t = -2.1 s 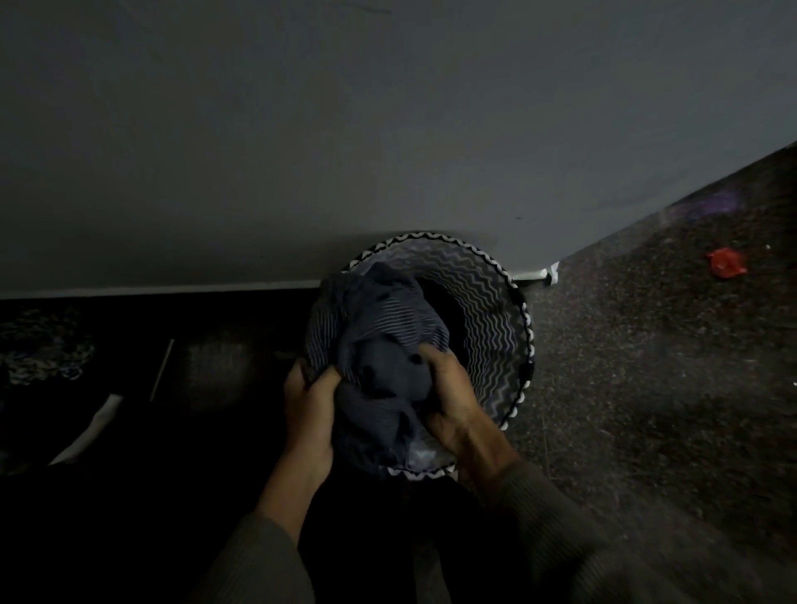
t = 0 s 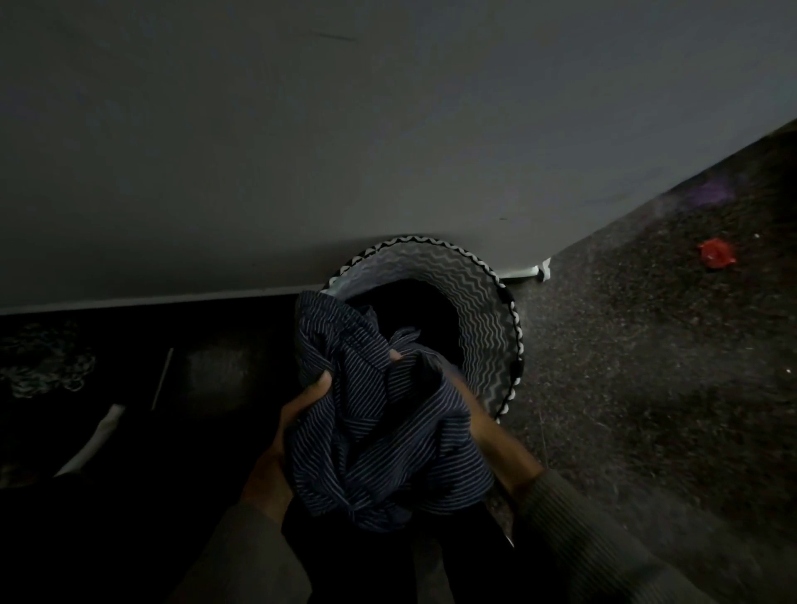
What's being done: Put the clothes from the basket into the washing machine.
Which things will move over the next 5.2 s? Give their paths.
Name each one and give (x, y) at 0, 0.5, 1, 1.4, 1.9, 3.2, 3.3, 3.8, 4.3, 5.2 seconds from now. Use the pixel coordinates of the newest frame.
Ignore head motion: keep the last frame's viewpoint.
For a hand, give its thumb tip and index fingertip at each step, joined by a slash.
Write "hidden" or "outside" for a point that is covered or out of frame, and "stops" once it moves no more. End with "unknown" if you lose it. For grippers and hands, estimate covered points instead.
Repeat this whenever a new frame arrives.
blue striped shirt: hidden hidden (367, 419) outside hidden outside outside outside hidden hidden

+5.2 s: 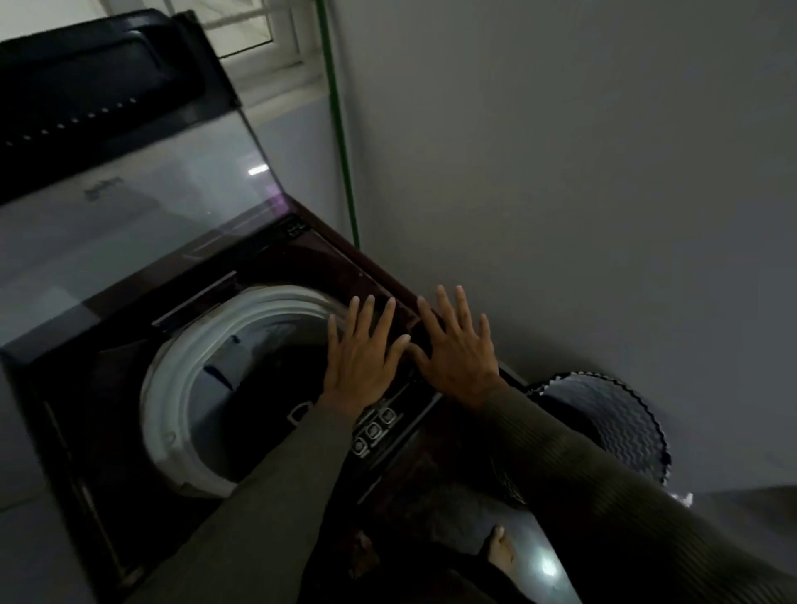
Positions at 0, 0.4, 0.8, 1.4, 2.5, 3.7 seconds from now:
black garment: (570, 421) (570, 421) (570, 421) (570, 421) (561, 427) (586, 410)
left hand: (405, 335)/(389, 298) (546, 358)/(526, 323) (622, 399)/(597, 372) (587, 410)/(581, 393) (571, 412)/(538, 410) (570, 412)/(572, 420)
right hand: (407, 340)/(425, 294) (539, 366)/(558, 328) (606, 421)/(625, 393) (595, 449)/(618, 431) (563, 430)/(571, 437) (630, 434)/(626, 432)

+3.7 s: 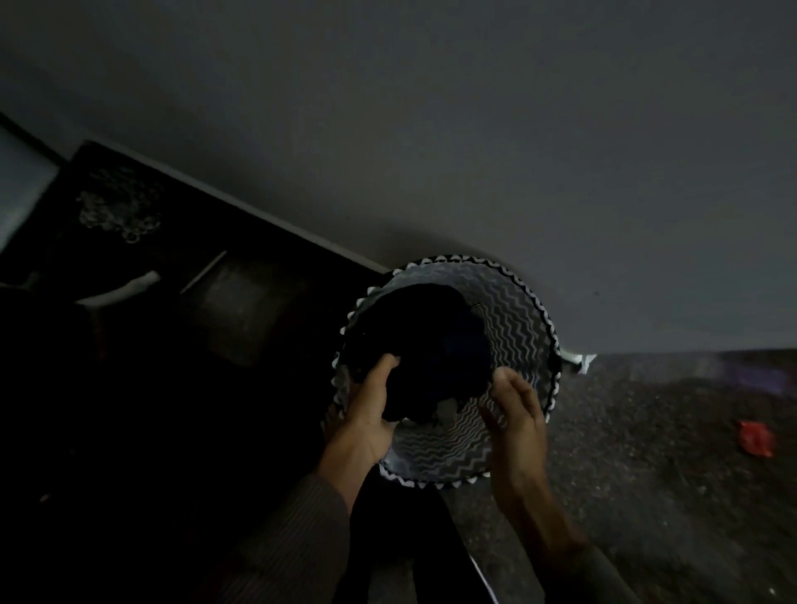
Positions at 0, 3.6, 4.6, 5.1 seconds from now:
black garment: (421, 349) hidden outside hidden

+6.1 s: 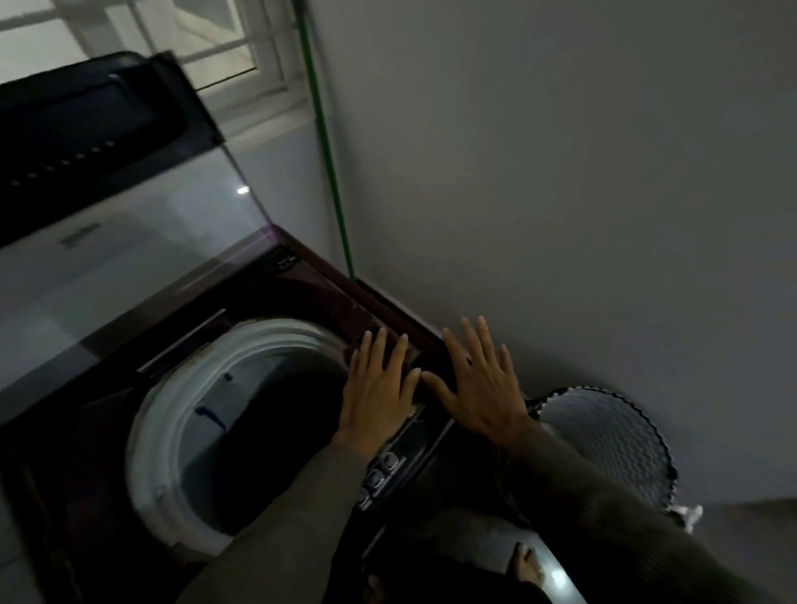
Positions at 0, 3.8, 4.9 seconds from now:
khaki garment: hidden (547, 446) (612, 425)
left hand: (418, 366)/(401, 333) (541, 442)/(536, 436) (607, 433)/(603, 411)
right hand: (426, 370)/(448, 326) (563, 477)/(589, 460) (622, 449)/(656, 453)

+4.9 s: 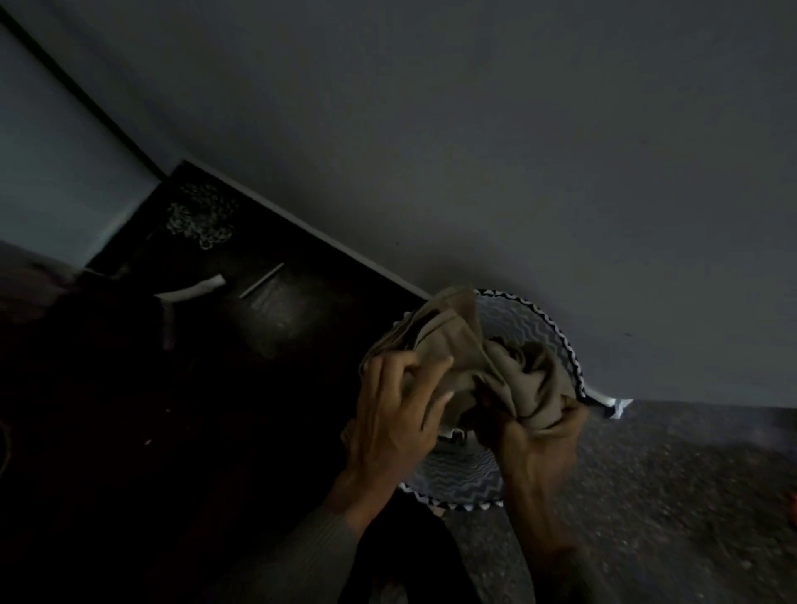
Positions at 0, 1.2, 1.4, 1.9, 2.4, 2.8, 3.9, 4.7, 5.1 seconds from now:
khaki garment: (471, 367) hidden hidden hidden hidden outside outside outside outside

